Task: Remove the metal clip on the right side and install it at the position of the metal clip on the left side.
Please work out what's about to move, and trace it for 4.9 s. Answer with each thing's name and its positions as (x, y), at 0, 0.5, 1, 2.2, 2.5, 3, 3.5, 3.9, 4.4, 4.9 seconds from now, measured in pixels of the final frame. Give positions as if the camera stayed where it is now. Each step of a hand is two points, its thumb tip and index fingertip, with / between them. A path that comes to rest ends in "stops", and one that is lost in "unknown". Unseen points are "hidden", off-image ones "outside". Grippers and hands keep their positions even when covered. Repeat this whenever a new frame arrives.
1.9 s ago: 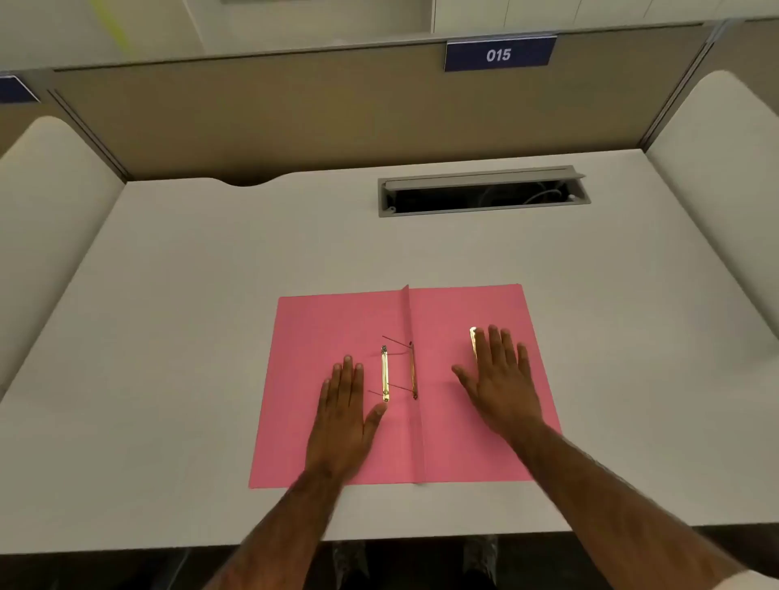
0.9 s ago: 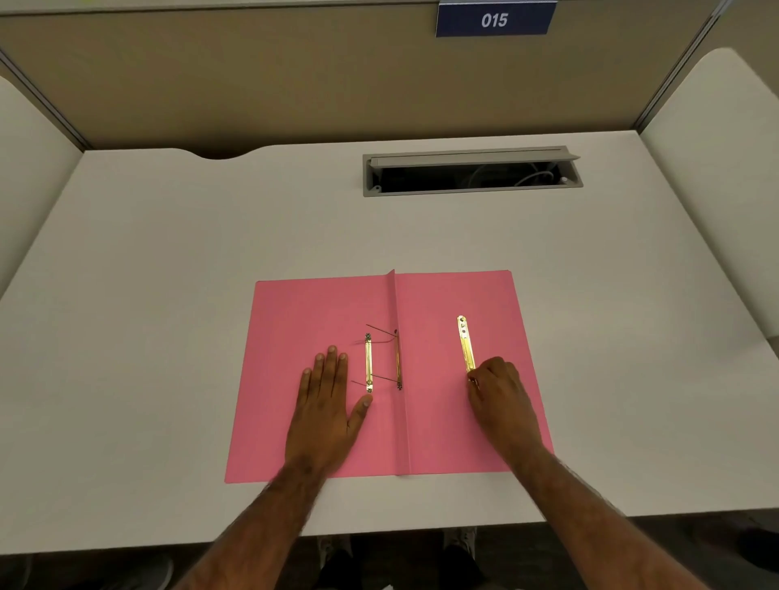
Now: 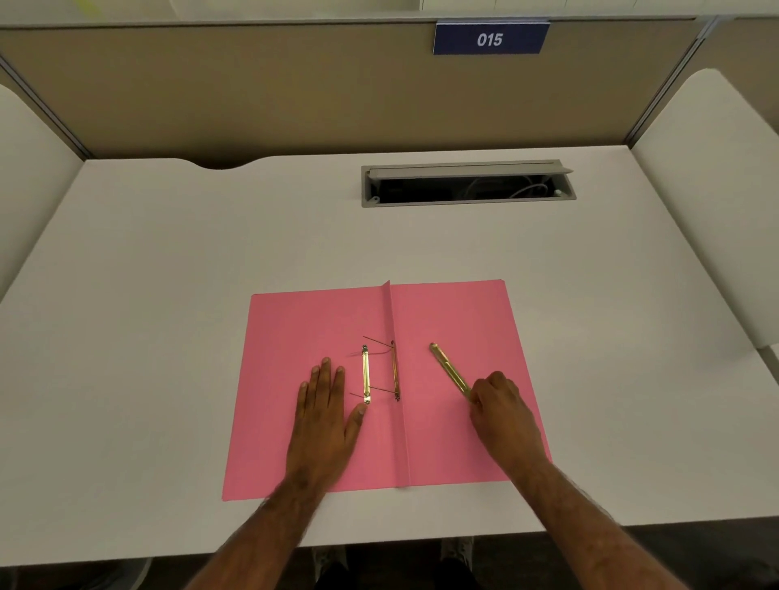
gold metal clip bar: (452, 371) (421, 360) (352, 355) (364, 356) (366, 357) (368, 357) (373, 357) (374, 358) (381, 362) (397, 369)
left hand: (362, 401)/(336, 364) (390, 365)/(391, 361) (360, 348)/(361, 351) (375, 347)/(366, 348) (376, 351)/(366, 350) (381, 350)/(372, 352) (385, 350)/(376, 352) (385, 352)/(379, 353) (394, 354)/(384, 358) (403, 368)/(400, 374)
right hand: (476, 397)/(477, 400) (441, 399)/(438, 393) (364, 379)/(365, 374) (380, 344)/(377, 343) (387, 343)/(379, 340) (393, 371)/(387, 371) (388, 384)/(379, 379) (395, 381)/(380, 375) (393, 380)/(388, 377) (399, 388)/(404, 388)

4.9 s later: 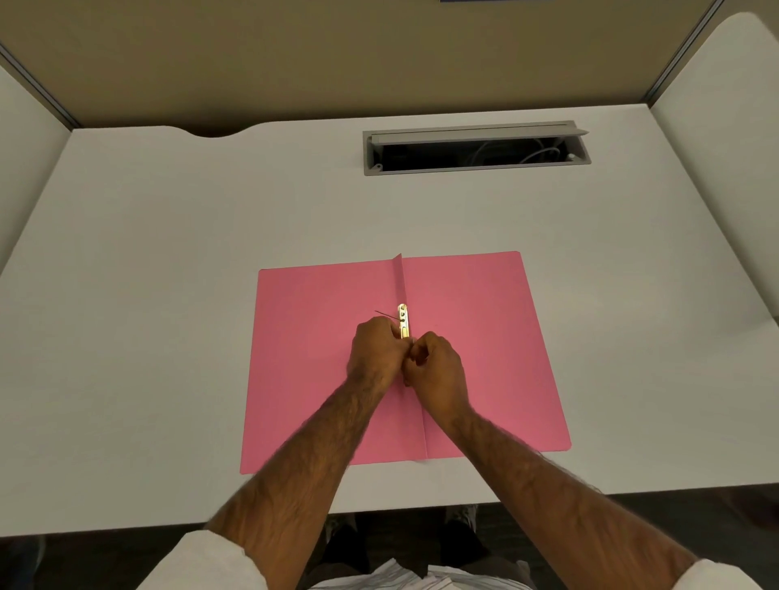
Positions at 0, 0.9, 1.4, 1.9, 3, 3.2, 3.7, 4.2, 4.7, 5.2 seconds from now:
gold metal clip bar: (405, 342) (414, 348) (416, 348) (416, 348) (414, 349) (415, 348) (414, 348) (413, 348) (413, 347) (415, 325)
left hand: (410, 341)/(408, 347) (417, 363)/(414, 340) (414, 367)/(415, 336) (416, 366)/(414, 336) (411, 361)/(415, 342) stops
right hand: (407, 361)/(412, 361) (426, 363)/(417, 359) (424, 380)/(419, 377) (422, 387)/(419, 385) (411, 314)/(413, 303) (415, 315)/(412, 312) (419, 310)/(416, 312) (414, 305)/(411, 306) (412, 300)/(418, 288) (420, 346)/(420, 311)

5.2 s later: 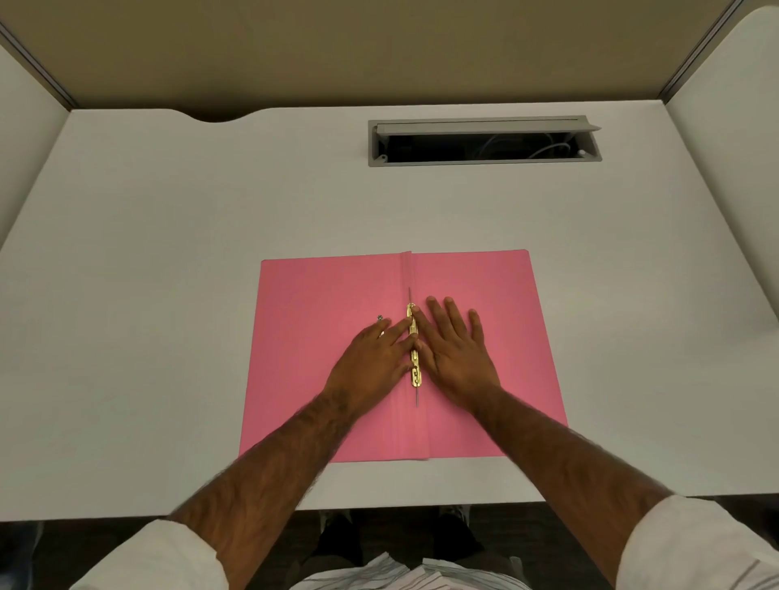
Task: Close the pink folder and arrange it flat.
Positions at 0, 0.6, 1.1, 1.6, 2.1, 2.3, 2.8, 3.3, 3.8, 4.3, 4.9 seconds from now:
pink folder: (404, 353) (404, 353) (404, 353) (409, 325) (413, 317) (419, 313) (440, 304) (494, 305) (488, 320) (482, 321) (377, 252)
left hand: (409, 359)/(414, 331) (302, 279)/(286, 262) (267, 246)/(267, 236) (265, 233)/(268, 244) (231, 195)/(287, 224) (231, 179)/(304, 204) unknown
right hand: (419, 343)/(421, 308) (418, 330)/(421, 292) (420, 315)/(423, 279) (419, 308)/(421, 272) (382, 270)/(389, 242) (359, 252)/(362, 229) (381, 206)/(372, 197) (561, 209)/(502, 238) (554, 321)/(557, 308) (543, 337)/(560, 314) (453, 278)/(446, 252)

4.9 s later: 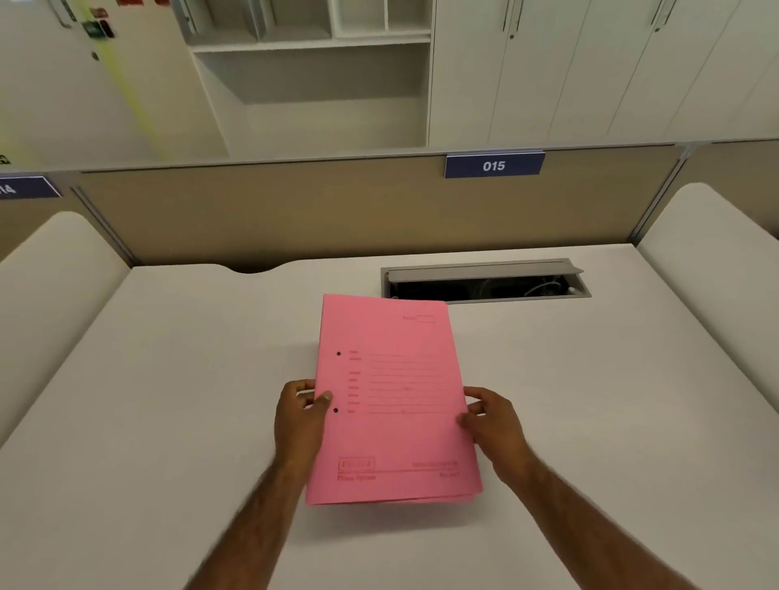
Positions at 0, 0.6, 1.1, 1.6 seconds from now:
pink folder: (391, 397) (322, 339) (330, 316) (327, 316)
left hand: (327, 394)/(318, 387) (267, 355)/(265, 335) (308, 340)/(286, 317) (313, 339)/(288, 316)
right hand: (466, 421)/(457, 394) (374, 342)/(378, 326) (373, 325)/(377, 317) (348, 347)/(363, 317)

